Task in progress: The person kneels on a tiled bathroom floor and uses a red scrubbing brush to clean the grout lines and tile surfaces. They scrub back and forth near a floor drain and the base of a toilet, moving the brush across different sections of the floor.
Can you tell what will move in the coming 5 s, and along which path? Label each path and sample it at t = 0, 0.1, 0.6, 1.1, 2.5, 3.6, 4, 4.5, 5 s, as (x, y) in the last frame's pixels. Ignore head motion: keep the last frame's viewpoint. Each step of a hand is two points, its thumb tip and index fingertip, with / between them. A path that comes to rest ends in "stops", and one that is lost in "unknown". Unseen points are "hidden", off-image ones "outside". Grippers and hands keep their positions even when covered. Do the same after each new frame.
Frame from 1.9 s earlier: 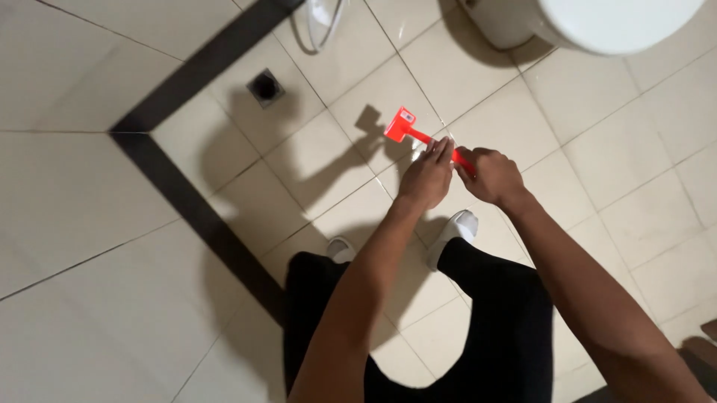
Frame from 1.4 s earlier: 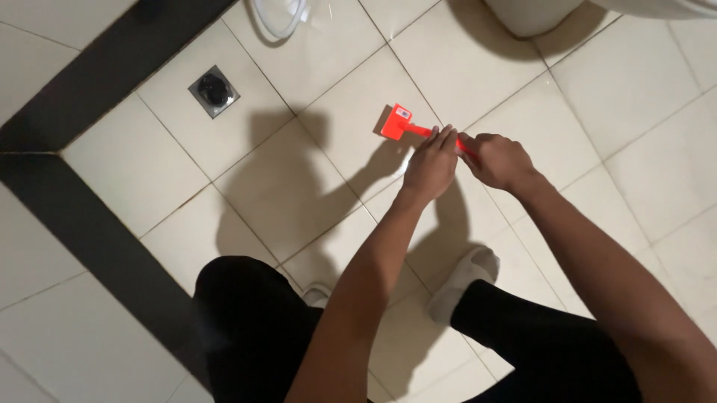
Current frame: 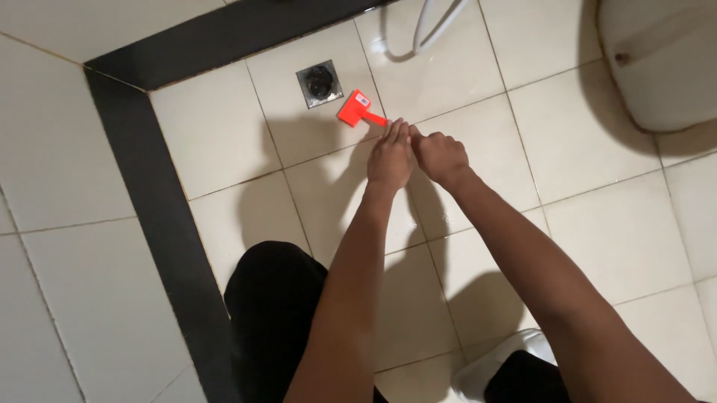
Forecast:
red scrubbing brush: (364, 114) (363, 114) (412, 141) (534, 198) (349, 114) (516, 193) (525, 210) (425, 152) (365, 111)
left hand: (407, 143)/(403, 122) (407, 141)/(403, 124) (457, 167)/(452, 145) (587, 237)/(582, 208) (387, 146)/(382, 122) (555, 226)/(554, 200) (567, 245)/(564, 220) (465, 191)/(460, 163) (399, 142)/(395, 118)
right hand: (416, 144)/(412, 133) (412, 143)/(412, 135) (463, 174)/(459, 155) (599, 240)/(591, 217) (389, 142)/(392, 140) (573, 233)/(565, 210) (586, 251)/(577, 232) (474, 184)/(470, 183) (402, 137)/(404, 143)

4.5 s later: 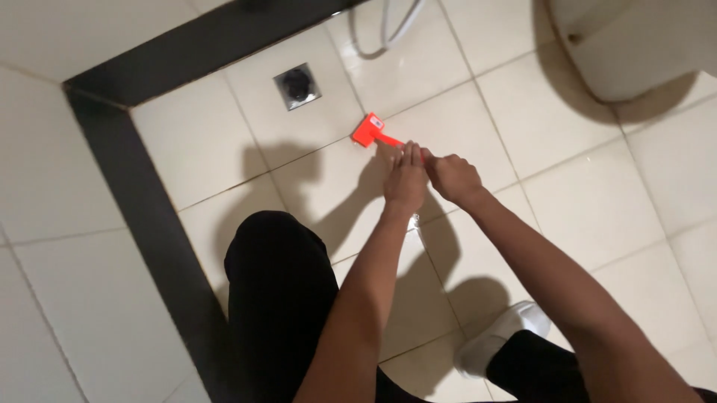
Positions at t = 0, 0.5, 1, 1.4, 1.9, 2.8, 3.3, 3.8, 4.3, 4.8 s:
red scrubbing brush: (378, 135) (315, 101) (345, 128) (450, 163) (474, 182) (309, 108) (309, 106) (325, 112) (338, 174) (327, 188)
left hand: (421, 169)/(414, 143) (354, 129)/(348, 106) (386, 155)/(382, 128) (494, 196)/(490, 167) (518, 214)/(513, 189) (348, 129)/(341, 111) (347, 124)/(340, 109) (360, 128)/(353, 114) (372, 188)/(361, 172) (354, 202)/(349, 188)
right hand: (424, 160)/(423, 161) (352, 122)/(356, 128) (393, 150)/(388, 136) (507, 192)/(499, 176) (535, 213)/(524, 199) (354, 132)/(350, 121) (351, 129)/(348, 120) (364, 135)/(364, 122) (380, 199)/(373, 170) (373, 215)/(358, 191)

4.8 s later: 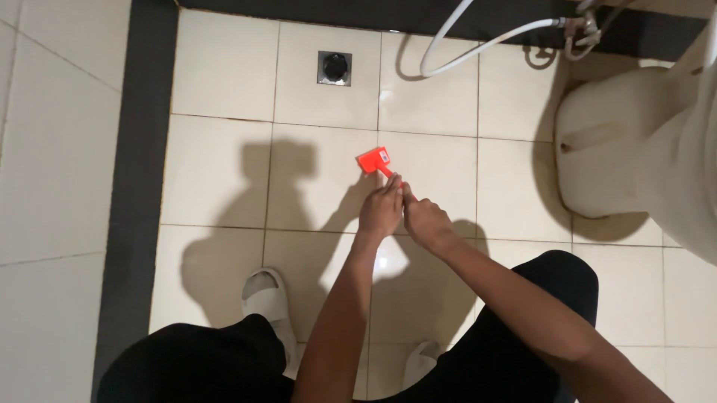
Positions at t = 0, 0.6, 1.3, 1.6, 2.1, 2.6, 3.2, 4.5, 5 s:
red scrubbing brush: (382, 167) (343, 94) (346, 123) (356, 154) (338, 98) (351, 120) (328, 83) (324, 79) (336, 124)
left hand: (400, 190)/(399, 177) (359, 117)/(359, 104) (366, 146)/(365, 135) (375, 176)/(374, 165) (355, 117)/(355, 106) (373, 138)/(371, 128) (348, 103)/(346, 91) (344, 96)/(342, 87) (358, 149)/(355, 135)
right hand: (411, 209)/(407, 183) (367, 135)/(366, 110) (377, 162)/(374, 143) (385, 194)/(382, 172) (361, 132)/(361, 114) (383, 149)/(379, 133) (355, 118)/(352, 98) (355, 116)/(350, 92) (368, 161)/(363, 139)

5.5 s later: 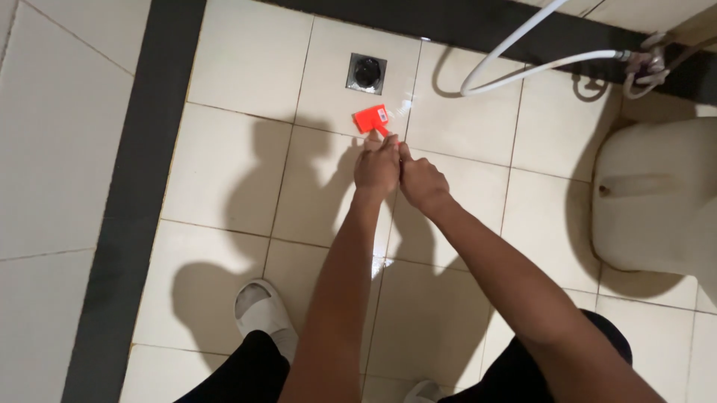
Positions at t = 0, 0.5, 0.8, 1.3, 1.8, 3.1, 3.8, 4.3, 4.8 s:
red scrubbing brush: (378, 125) (392, 160) (388, 152) (373, 120) (381, 144) (429, 182) (391, 107) (436, 158) (415, 118)
left hand: (397, 147)/(396, 135) (414, 186)/(411, 172) (410, 181)/(406, 167) (391, 143)/(386, 130) (405, 175)/(399, 156) (450, 210)/(444, 189) (403, 132)/(399, 117) (453, 186)/(448, 165) (434, 141)/(429, 124)
right hand: (404, 170)/(403, 144) (428, 208)/(421, 181) (424, 201)/(417, 172) (402, 163)/(399, 139) (414, 189)/(410, 164) (471, 232)/(462, 200) (411, 149)/(411, 125) (469, 203)/(466, 174) (447, 161)/(442, 136)

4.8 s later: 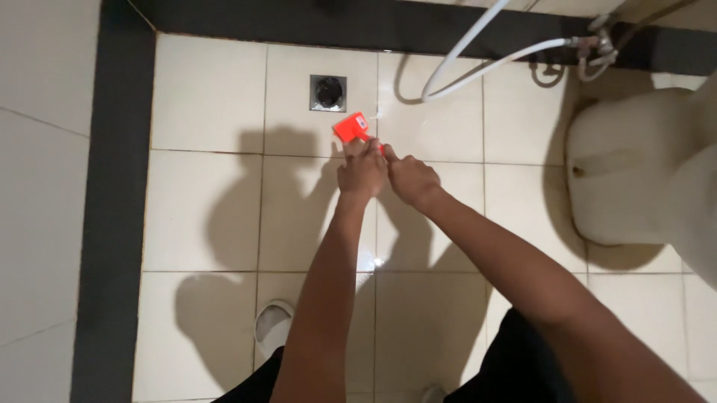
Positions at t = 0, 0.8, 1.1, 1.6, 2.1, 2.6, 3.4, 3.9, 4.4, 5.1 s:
red scrubbing brush: (358, 133) (380, 167) (385, 168) (353, 124) (384, 173) (352, 127) (373, 154) (371, 146) (455, 203) (382, 138)
left hand: (381, 152)/(376, 136) (399, 193)/(394, 173) (410, 199)/(404, 176) (373, 140)/(367, 128) (409, 192)/(400, 178) (371, 148)/(365, 137) (399, 177)/(393, 162) (392, 167)/(388, 154) (489, 232)/(483, 210) (413, 169)/(405, 143)
right hand: (396, 171)/(388, 146) (418, 208)/(411, 181) (428, 210)/(418, 185) (385, 160)/(379, 141) (426, 216)/(415, 189) (381, 171)/(377, 145) (413, 198)/(406, 171) (411, 193)/(400, 164) (513, 248)/(500, 218) (427, 179)/(419, 155)

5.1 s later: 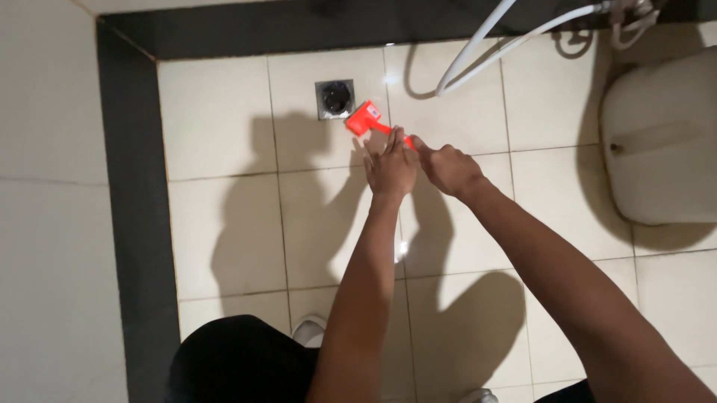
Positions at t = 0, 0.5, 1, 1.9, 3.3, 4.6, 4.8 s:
red scrubbing brush: (374, 125) (381, 175) (353, 189) (325, 202) (300, 173) (295, 124) (296, 130)
left hand: (410, 153)/(398, 127) (411, 198)/(403, 178) (382, 206)/(374, 190) (353, 214)/(346, 199) (324, 186)/(318, 174) (319, 145)/(315, 133) (318, 150)/(315, 136)
right hand: (424, 162)/(414, 138) (427, 214)/(418, 186) (398, 230)/(385, 202) (369, 239)/(357, 211) (341, 209)/(331, 180) (333, 170)/(325, 140) (331, 173)/(326, 145)

